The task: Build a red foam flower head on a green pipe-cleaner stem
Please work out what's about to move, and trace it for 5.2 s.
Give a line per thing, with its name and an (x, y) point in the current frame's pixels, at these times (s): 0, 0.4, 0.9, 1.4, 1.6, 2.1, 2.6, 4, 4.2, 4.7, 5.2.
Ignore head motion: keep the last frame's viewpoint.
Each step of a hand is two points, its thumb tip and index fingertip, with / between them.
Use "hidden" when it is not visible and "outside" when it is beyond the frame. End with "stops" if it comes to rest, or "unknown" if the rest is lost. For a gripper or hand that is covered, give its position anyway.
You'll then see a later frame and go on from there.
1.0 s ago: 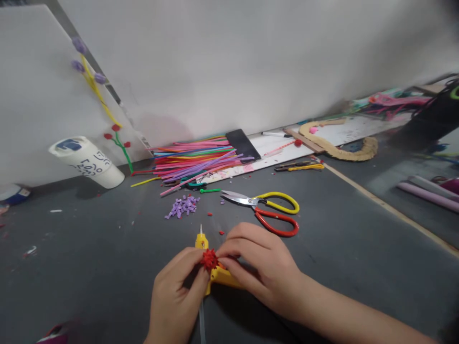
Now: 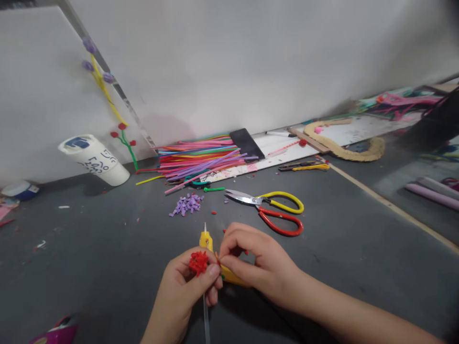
red foam flower on green stem: (199, 263) (200, 263) (198, 261) (191, 256) (192, 257) (148, 241) (162, 243) (124, 272) (120, 272) (119, 277) (118, 281)
scissors with red and yellow handles: (259, 202) (259, 202) (259, 202) (259, 202) (259, 202) (259, 202) (260, 204) (188, 278) (188, 276) (189, 278) (190, 281)
small red foam petal: (217, 258) (217, 258) (217, 258) (215, 255) (214, 256) (174, 233) (187, 238) (163, 253) (160, 254) (161, 256) (163, 260)
left hand: (220, 261)/(216, 270) (220, 259)/(220, 262) (218, 258)/(215, 267) (214, 257)/(212, 258) (216, 256)/(211, 260) (173, 233)/(168, 237) (185, 237)/(181, 240) (159, 256)/(151, 261) (162, 256)/(151, 259) (163, 256)/(151, 266) (162, 257)/(151, 264)
right hand: (224, 252)/(226, 265) (223, 263)/(216, 266) (221, 256)/(214, 262) (217, 251)/(217, 261) (218, 255)/(214, 264) (221, 283)/(213, 268) (264, 212)/(267, 205) (196, 320)/(225, 291) stops

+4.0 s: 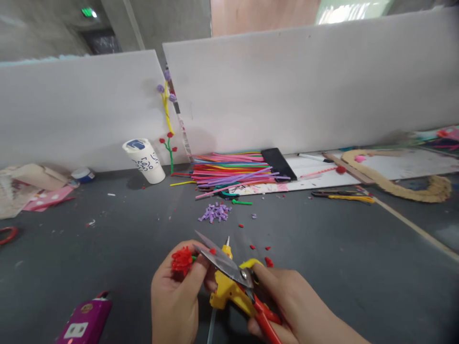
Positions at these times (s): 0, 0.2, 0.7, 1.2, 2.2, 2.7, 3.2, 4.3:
red foam flower on green stem: (182, 260) (182, 259) (182, 262) (181, 266) (219, 259) (233, 265) (251, 274) (266, 278)
scissors with red and yellow handles: (245, 279) (245, 277) (246, 279) (247, 282) (284, 222) stops
small red foam petal: (213, 251) (212, 252) (214, 254) (216, 257) (242, 260) (251, 265) (273, 273) hidden
left hand: (210, 253)/(202, 256) (215, 253)/(205, 254) (217, 254)/(205, 261) (216, 255)/(204, 258) (243, 258)/(237, 263) (254, 267)/(248, 269) (251, 278)/(261, 270) (262, 287)/(269, 284)
right hand: (238, 324)/(262, 306) (239, 319)/(262, 306) (240, 323)/(262, 310) (242, 320)/(261, 309) (284, 234)/(278, 231) (266, 269)/(252, 269) (276, 272)/(280, 283) (285, 272)/(282, 284)

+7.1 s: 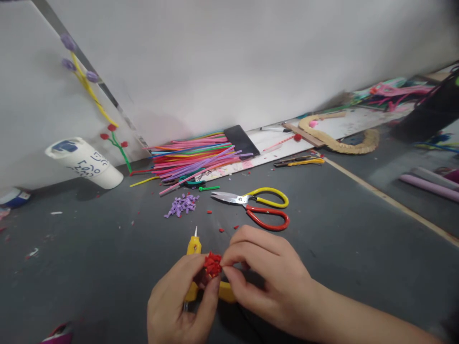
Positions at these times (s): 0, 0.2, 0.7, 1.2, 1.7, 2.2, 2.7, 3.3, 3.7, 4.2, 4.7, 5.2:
left hand: (209, 274)/(211, 265) (208, 275)/(211, 266) (209, 275)/(212, 267) (208, 274)/(213, 265) (208, 275)/(214, 268) (208, 274)/(214, 272) (210, 275)/(217, 272) (214, 276)/(221, 275) (212, 274)/(220, 274) (213, 274)/(219, 273) (212, 269)/(216, 267) (210, 272)/(214, 269)
right hand: (230, 262)/(222, 272) (230, 262)/(221, 274) (229, 263)/(220, 272) (229, 262)/(220, 274) (225, 265)/(218, 275) (233, 275)/(221, 274) (229, 272)/(222, 276) (230, 267)/(221, 275) (226, 268)/(223, 274) (228, 265)/(221, 273) (225, 267)/(218, 267) (232, 264)/(219, 264)

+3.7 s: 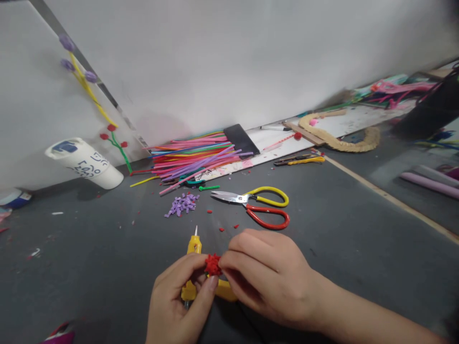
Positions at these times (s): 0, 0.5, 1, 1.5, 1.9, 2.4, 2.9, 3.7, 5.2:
left hand: (212, 273)/(220, 273) (213, 273)/(220, 272) (213, 269)/(217, 266) (211, 271)/(215, 268) (213, 274)/(219, 273) (210, 273)/(215, 266) (210, 272)/(216, 265) (212, 275)/(218, 272) (210, 272)/(211, 263)
right hand: (226, 268)/(223, 274) (229, 264)/(222, 272) (226, 267)/(218, 266) (232, 263)/(219, 263) (228, 265)/(220, 272) (227, 267)/(221, 272) (227, 267)/(224, 273) (224, 272)/(222, 274) (235, 256)/(226, 259)

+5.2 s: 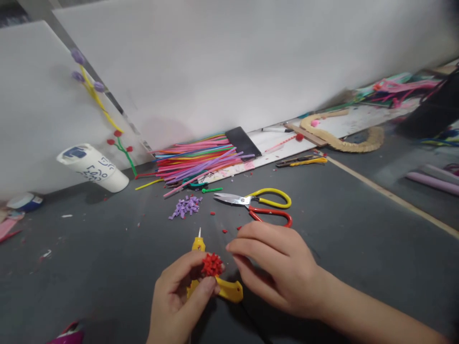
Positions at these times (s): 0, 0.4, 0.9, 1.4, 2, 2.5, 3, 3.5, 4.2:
red foam flower on green stem: (212, 266) (214, 261) (207, 250) (192, 263) (140, 249) (157, 261) (189, 289) (190, 278) (196, 278)
yellow hot glue gun: (204, 280) (204, 280) (204, 280) (204, 280) (201, 275) (238, 248) (227, 240) (202, 266) (202, 266)
small red foam petal: hidden hidden (226, 255) (212, 257) hidden hidden (209, 282) hidden hidden
left hand: (213, 272)/(214, 263) (215, 268)/(216, 259) (213, 258)/(212, 252) (215, 260)/(212, 260) (160, 244)/(160, 248) (166, 251)/(170, 258) (196, 282)/(200, 294) (190, 279)/(198, 282) (192, 277)/(201, 282)
right hand: (237, 256)/(228, 258) (230, 269)/(223, 270) (235, 254)/(231, 266) (221, 255)/(219, 263) (216, 290)/(204, 281) (220, 276)/(224, 273) (230, 258)/(224, 258) (209, 273)/(202, 277) (205, 279)/(200, 282)

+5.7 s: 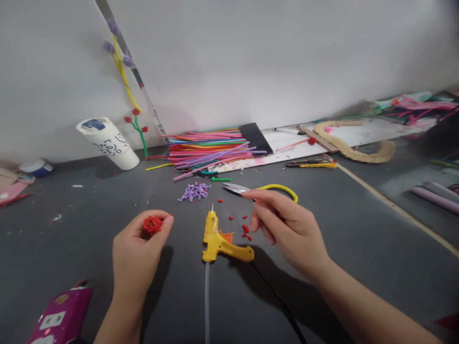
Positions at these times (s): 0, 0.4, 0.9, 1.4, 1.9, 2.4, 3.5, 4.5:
red foam flower on green stem: (153, 226) (174, 230) (155, 221) (183, 235) (187, 235) (185, 236) (185, 236) (192, 233)
yellow hot glue gun: (216, 241) (214, 240) (251, 200) (252, 245) (246, 246) (245, 246) (244, 246) (242, 255)
left hand: (172, 219)/(172, 222) (185, 225)/(186, 229) (164, 216)/(167, 221) (182, 235)/(190, 231) (185, 233)/(192, 233) (185, 235)/(192, 233) (185, 232)/(192, 232) (184, 234)/(192, 229)
right hand: (252, 212)/(234, 198) (229, 256)/(220, 244) (244, 224)/(242, 213) (231, 263)/(244, 275) (231, 261)/(237, 269) (229, 261)/(250, 273) (231, 261)/(253, 278) (230, 267)/(249, 278)

